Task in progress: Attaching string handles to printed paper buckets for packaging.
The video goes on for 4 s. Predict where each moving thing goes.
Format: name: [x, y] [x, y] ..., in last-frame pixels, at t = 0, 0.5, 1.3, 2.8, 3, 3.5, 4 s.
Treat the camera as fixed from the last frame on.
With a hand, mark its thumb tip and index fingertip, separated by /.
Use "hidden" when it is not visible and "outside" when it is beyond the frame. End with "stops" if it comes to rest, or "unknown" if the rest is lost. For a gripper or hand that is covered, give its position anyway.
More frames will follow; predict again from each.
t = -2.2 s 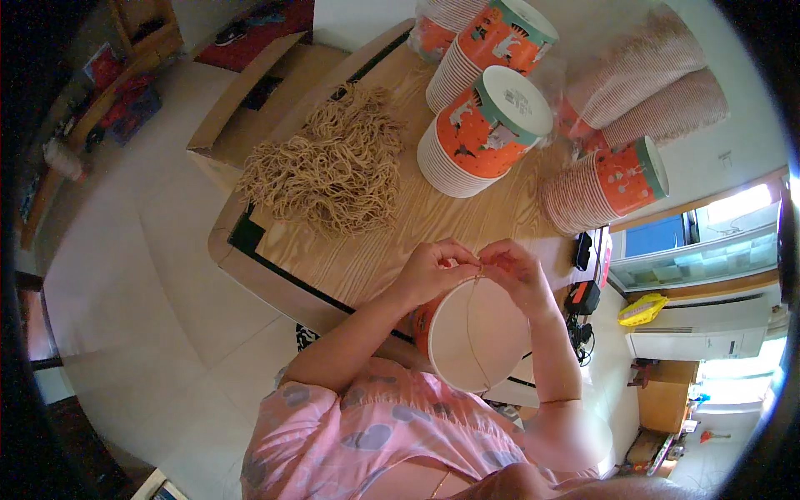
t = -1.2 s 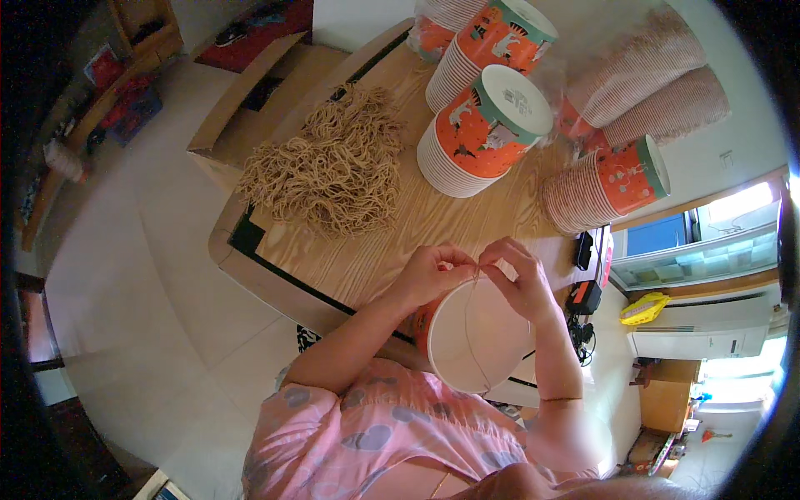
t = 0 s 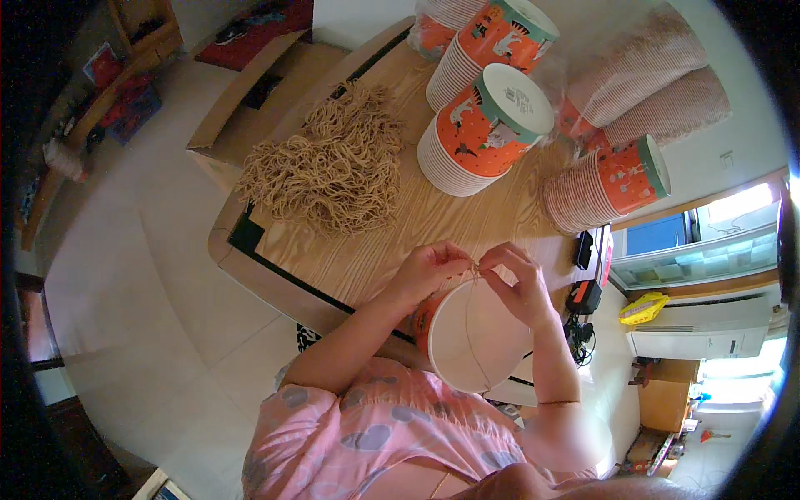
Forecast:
left hand: [468, 266]/[470, 263] [461, 256]/[463, 256] [466, 274]/[465, 254] [456, 266]/[455, 264] [453, 268]/[452, 264] [460, 273]/[460, 261] [456, 273]/[454, 264]

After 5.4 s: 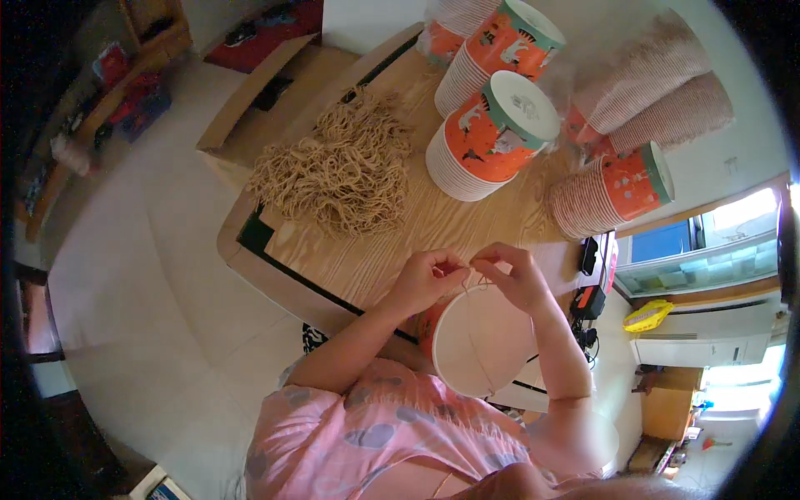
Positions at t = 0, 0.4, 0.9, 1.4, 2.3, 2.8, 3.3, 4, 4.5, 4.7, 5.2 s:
tan string handle: [470, 331] [473, 332] [470, 275] [458, 268] [455, 277] [465, 291] [467, 293] [468, 288] [465, 291] [466, 290] [471, 285]
left hand: [465, 274]/[462, 273] [457, 271]/[456, 269] [454, 263]/[456, 259] [461, 255]/[461, 250] [451, 258]/[455, 250] [467, 280]/[473, 269] [469, 290]/[467, 286] [471, 282]/[468, 279] [466, 286]/[463, 284] [466, 285]/[463, 282] [469, 276]/[468, 271]
right hand: [481, 264]/[476, 262] [473, 273]/[475, 271] [485, 273]/[480, 278] [472, 258]/[465, 271] [478, 285]/[477, 289] [479, 292]/[478, 296] [479, 293]/[477, 294] [479, 294]/[479, 287] [477, 294]/[475, 289] [480, 298]/[479, 293] [491, 307]/[492, 294]

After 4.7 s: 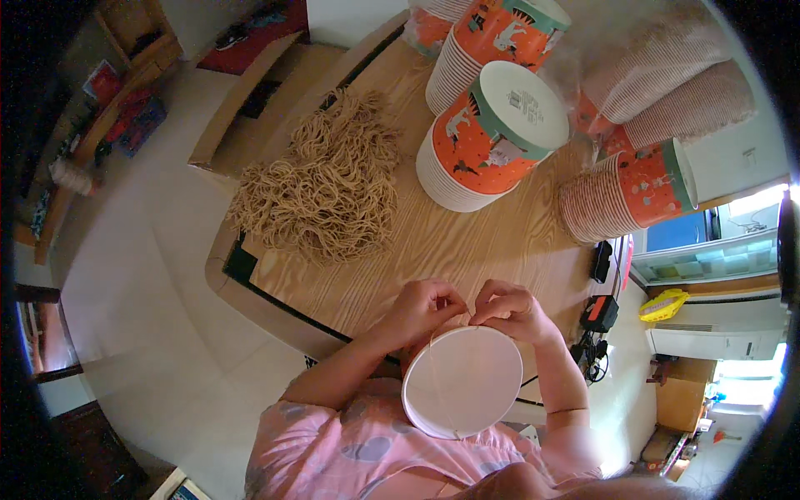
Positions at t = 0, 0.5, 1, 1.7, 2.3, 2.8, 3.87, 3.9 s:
orange printed paper bucket: [461, 379] [464, 380] [462, 382] [475, 332] [466, 350] [478, 334] [482, 363] [480, 364]
tan string handle: [461, 316] [466, 311] [438, 329] [404, 272] [480, 280] [519, 316] [512, 339] [512, 339]
left hand: [462, 310]/[460, 305] [464, 302]/[463, 296] [453, 299]/[451, 291] [398, 266]/[398, 264] [474, 291]/[482, 255] [441, 319]/[430, 270] [439, 342]/[473, 322] [439, 343]/[474, 323]
right hand: [476, 327]/[474, 322] [488, 336]/[488, 324] [499, 340]/[495, 328] [529, 330]/[527, 316] [488, 287]/[494, 257] [550, 344]/[535, 341] [547, 331]/[547, 328] [543, 335]/[542, 333]

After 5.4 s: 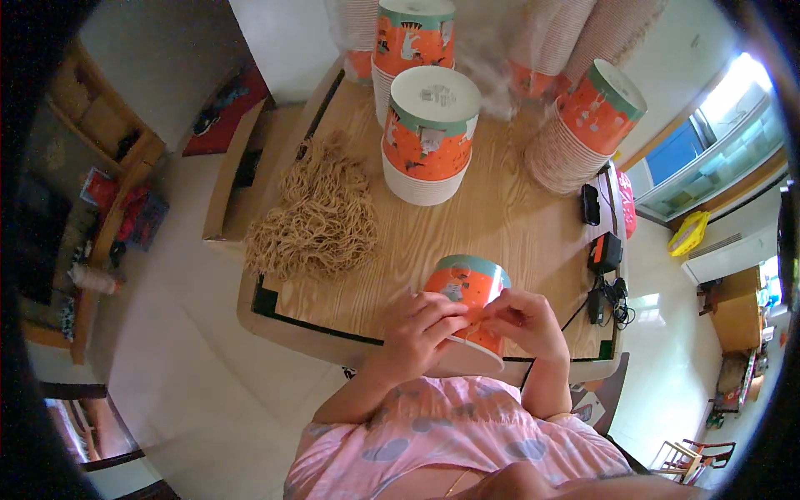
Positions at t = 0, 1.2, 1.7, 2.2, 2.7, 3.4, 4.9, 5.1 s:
orange printed paper bucket: [466, 312] [472, 331] [469, 329] [447, 278] [449, 283] [486, 260] [609, 102] [607, 103]
tan string handle: [479, 319] [481, 330] [479, 296] [480, 294] [509, 278] [473, 248] [606, 108] [604, 109]
left hand: [455, 337]/[463, 321] [461, 348]/[465, 338] [454, 316]/[460, 301] [397, 250]/[398, 253] [390, 247]/[389, 245] [411, 257]/[403, 236] [425, 268]/[423, 265] [425, 267]/[423, 265]
right hand: [487, 320]/[487, 312] [496, 328]/[496, 320] [496, 293]/[495, 294] [505, 244]/[499, 230] [511, 245]/[503, 238] [554, 266]/[553, 254] [661, 103]/[656, 94] [657, 107]/[651, 96]

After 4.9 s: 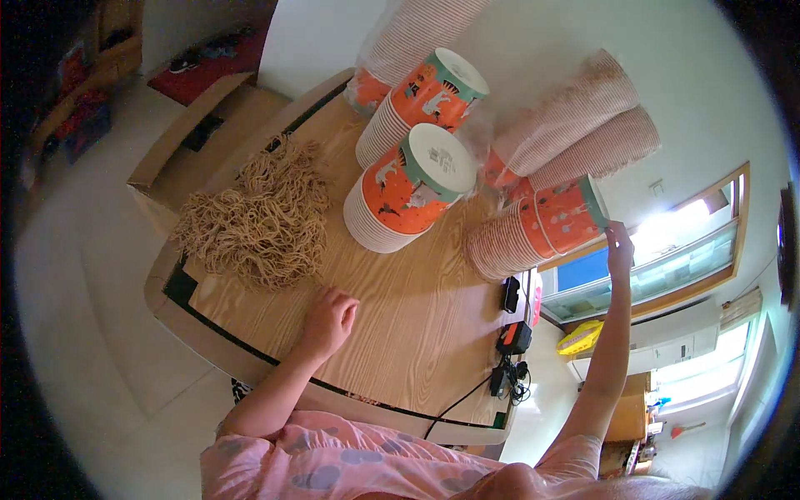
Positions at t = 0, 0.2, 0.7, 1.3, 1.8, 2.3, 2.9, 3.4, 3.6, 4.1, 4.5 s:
right hand: [609, 230]/[607, 222] [603, 232]/[602, 222] [598, 233]/[596, 223] [582, 243]/[592, 228] [580, 238]/[592, 222] [525, 212]/[529, 198] [520, 207]/[520, 202] [518, 209]/[520, 207] [516, 205]/[517, 199] [537, 231]/[539, 219] [538, 231]/[543, 215]

